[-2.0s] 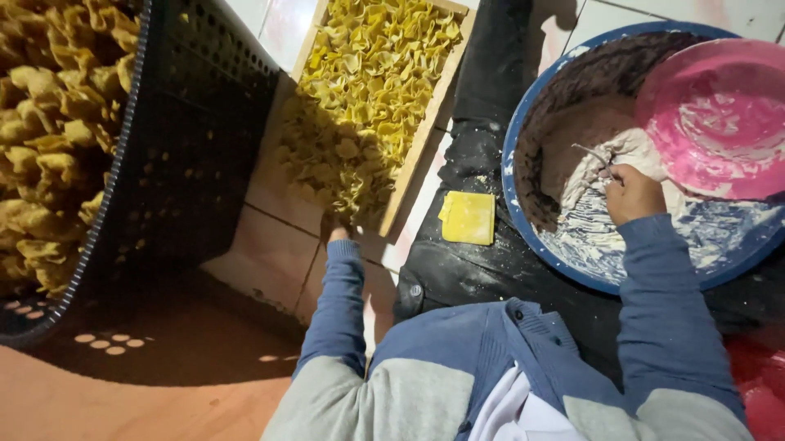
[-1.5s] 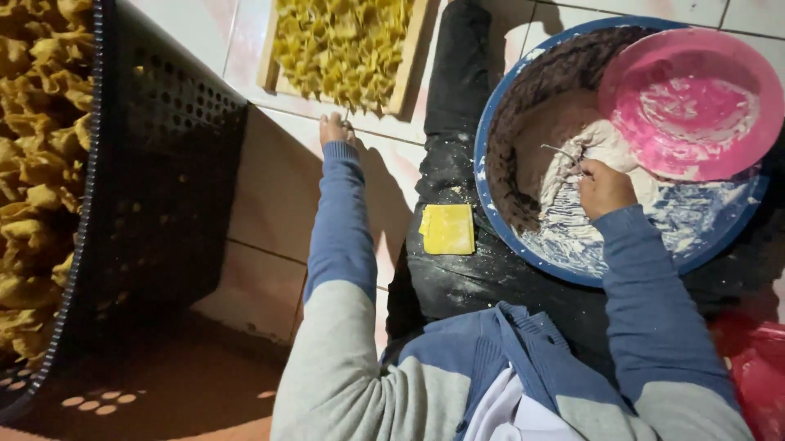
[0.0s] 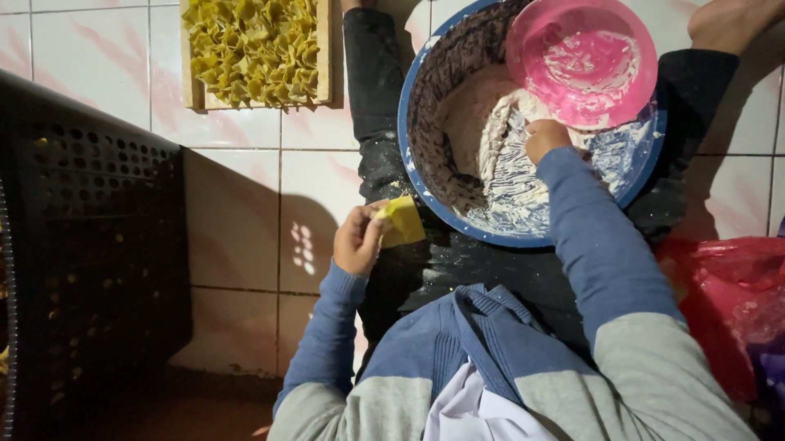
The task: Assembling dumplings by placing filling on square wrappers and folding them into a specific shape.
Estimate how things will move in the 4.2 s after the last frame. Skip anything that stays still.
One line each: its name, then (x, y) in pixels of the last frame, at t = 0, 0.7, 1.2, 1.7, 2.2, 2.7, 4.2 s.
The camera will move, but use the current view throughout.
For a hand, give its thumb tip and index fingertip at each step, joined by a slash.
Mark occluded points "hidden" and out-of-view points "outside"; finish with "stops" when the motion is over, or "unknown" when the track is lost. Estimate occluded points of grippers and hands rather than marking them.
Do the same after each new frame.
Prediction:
metal fork: (525, 130) (502, 116) (488, 132) (497, 124) (506, 114) (493, 131) (534, 135)
yellow dumpling wrapper: (400, 220) (453, 121) (461, 122) (460, 120) (460, 119) (459, 121) (488, 135)
left hand: (382, 219)/(379, 219) (439, 105)/(445, 106) (438, 116)/(449, 115) (437, 112)/(451, 108) (439, 112)/(455, 110) (433, 115)/(449, 109) (470, 120)/(489, 126)
right hand: (534, 138)/(527, 130) (515, 132)/(508, 124) (504, 141)/(491, 133) (519, 131)/(509, 128) (521, 127)/(512, 124) (508, 137)/(502, 138) (505, 132)/(503, 129)

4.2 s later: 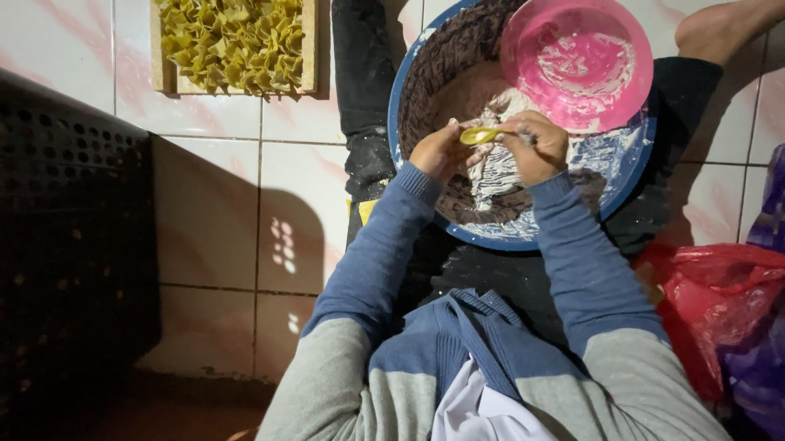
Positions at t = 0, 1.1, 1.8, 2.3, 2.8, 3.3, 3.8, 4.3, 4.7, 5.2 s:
second wooden tray: hidden hidden hidden hidden (200, 15) (276, 84) (300, 103) (241, 205) (244, 232) (253, 209)
metal fork: (527, 137) (540, 126) (526, 120) (494, 120) (508, 133) (507, 125) stops
left hand: (463, 119)/(481, 126) (478, 140)/(475, 128) (481, 143)/(477, 130) (485, 141)/(484, 126) (449, 140)/(446, 117) (305, 197)/(284, 177) (330, 240)/(315, 230) (319, 312)/(304, 314) (319, 324)/(304, 316) (332, 284)/(309, 273)

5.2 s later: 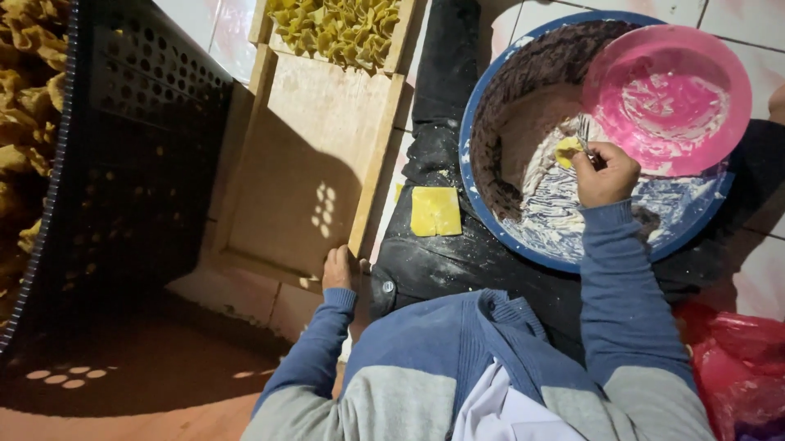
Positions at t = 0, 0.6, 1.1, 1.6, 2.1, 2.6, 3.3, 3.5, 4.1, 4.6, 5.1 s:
second wooden tray: (310, 169) (328, 155) stops
metal fork: (585, 141) (568, 150) (503, 175) (537, 186) (546, 175) (566, 173) (580, 177) (579, 179) (611, 169) (608, 166) (593, 153)
yellow dumpling wrapper: (568, 152) (551, 158) (486, 183) (389, 191) (371, 225) (357, 253) stops
yellow dumpling wrapper: (435, 211) (435, 211) (435, 211) (435, 211) (435, 211) (435, 211) (447, 207) (446, 205) (459, 175) (495, 149) (507, 137)
left hand: (365, 259)/(346, 243) (371, 223)/(368, 213) (495, 194)/(492, 170) (390, 191)/(388, 185) (358, 254)/(355, 252) (414, 215)/(413, 208) (440, 203)/(439, 198) (441, 216)/(437, 208) (454, 174)/(456, 160) (494, 152)/(493, 135) (491, 127)/(504, 128)
right hand: (582, 152)/(583, 145) (563, 160)/(565, 152) (492, 179)/(497, 173) (526, 186)/(531, 175) (548, 185)/(550, 178) (578, 189)/(579, 181) (590, 195)/(590, 186) (586, 194)/(586, 186) (625, 187)/(621, 181) (610, 183)/(619, 182) (607, 164)/(603, 157)

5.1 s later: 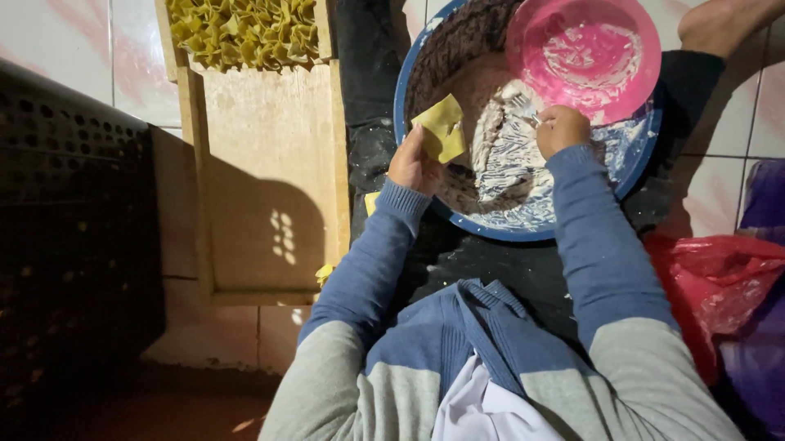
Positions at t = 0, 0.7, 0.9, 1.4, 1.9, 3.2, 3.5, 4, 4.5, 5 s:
metal fork: (530, 119) (519, 113) (509, 108) (515, 105) (536, 111) (502, 128) (497, 132) (493, 132) (492, 144) (482, 158)
yellow dumpling wrapper: (439, 129) (439, 129) (440, 128) (455, 133) (448, 130) (463, 136) (465, 147) (470, 154) (452, 140) (460, 143)
torn yellow wrapper scrap: hidden hidden hidden hidden (493, 135) (634, 291) stops
left hand: (421, 121)/(435, 118) (419, 126)/(432, 116) (422, 130)/(432, 119) (449, 139)/(447, 122) (447, 134)/(441, 119) (471, 140)/(460, 129) (481, 159)/(470, 142) (485, 153)/(481, 149) (444, 129)/(445, 131) (442, 138)/(453, 136)
right hand: (545, 126)/(540, 121) (532, 122)/(527, 114) (511, 132)/(516, 124) (474, 138)/(498, 128) (495, 137)/(525, 124) (482, 149)/(499, 135) (494, 158)/(502, 130) (491, 158)/(501, 134) (507, 160)/(505, 155) (498, 165)/(492, 159)

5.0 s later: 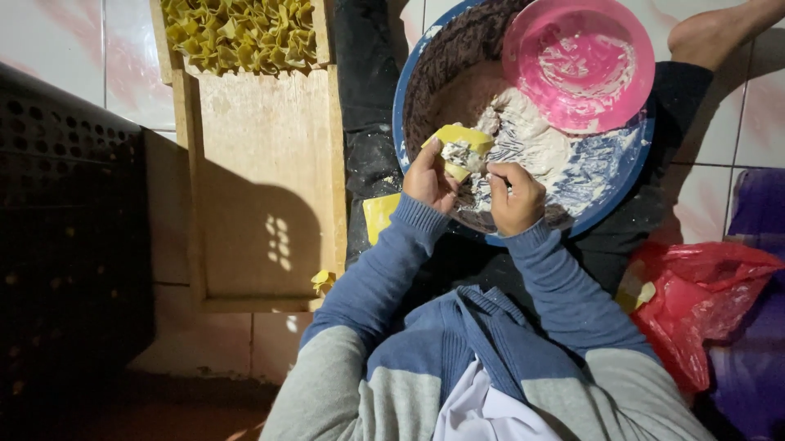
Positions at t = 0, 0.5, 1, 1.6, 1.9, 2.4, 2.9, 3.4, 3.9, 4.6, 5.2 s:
metal fork: (480, 165) (487, 171) (517, 148) (536, 137) (531, 140) (517, 169) (485, 152) (509, 160) (490, 190) (508, 151) (512, 146)
yellow dumpling wrapper: (457, 149) (451, 151) (437, 139) (442, 143) (443, 142) (443, 142) (448, 147) (443, 142) (458, 145) (462, 150) (482, 161)
left hand: (440, 144)/(451, 143) (436, 138)/(444, 139) (421, 131)/(434, 126) (426, 134)/(437, 128) (425, 136)/(433, 131) (425, 135)/(434, 132) (431, 138)/(444, 138) (427, 137)/(439, 131) (440, 140)/(449, 149) (474, 159)/(475, 141) (481, 172)/(483, 143)
right hand: (496, 173)/(490, 166) (498, 173)/(493, 169) (536, 162)/(528, 156) (549, 147)/(552, 144) (542, 148)/(543, 147) (538, 168)/(529, 165) (511, 170)/(502, 158) (524, 172)/(516, 165) (477, 182)/(467, 162) (505, 152)/(505, 145) (496, 161)/(501, 145)

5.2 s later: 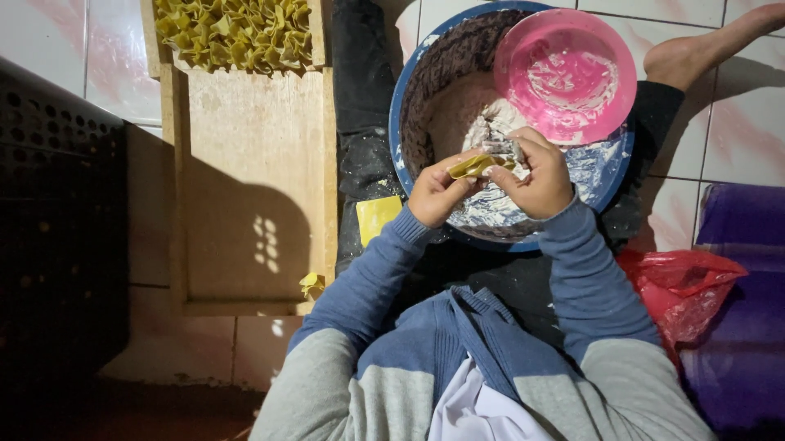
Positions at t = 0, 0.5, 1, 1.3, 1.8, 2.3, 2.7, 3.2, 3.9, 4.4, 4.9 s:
metal fork: (508, 152) (510, 157) (514, 155) (509, 155) (503, 176) (504, 175) (540, 194) (531, 193) (533, 179) (534, 173) (506, 167)
yellow dumpling wrapper: (478, 165) (468, 163) (466, 154) (469, 153) (473, 162) (464, 160) (474, 162) (473, 169) (472, 183) (478, 193) (310, 217)
left hand: (477, 176)/(479, 148) (477, 175)/(477, 138) (457, 167)/(453, 143) (455, 161)/(455, 150) (469, 167)/(461, 158) (460, 163)/(459, 154) (459, 165)/(465, 157) (464, 170)/(464, 160) (474, 184)/(474, 146) (478, 191)/(488, 184) (308, 222)/(313, 217)
right hand: (492, 166)/(497, 151) (493, 166)/(500, 162) (491, 156)/(501, 149) (485, 156)/(495, 149) (488, 164)/(483, 159) (491, 163)/(483, 151) (496, 172)/(498, 170) (488, 172)/(493, 169) (486, 174)/(489, 174) (485, 177)/(484, 173) (488, 171)/(486, 164)

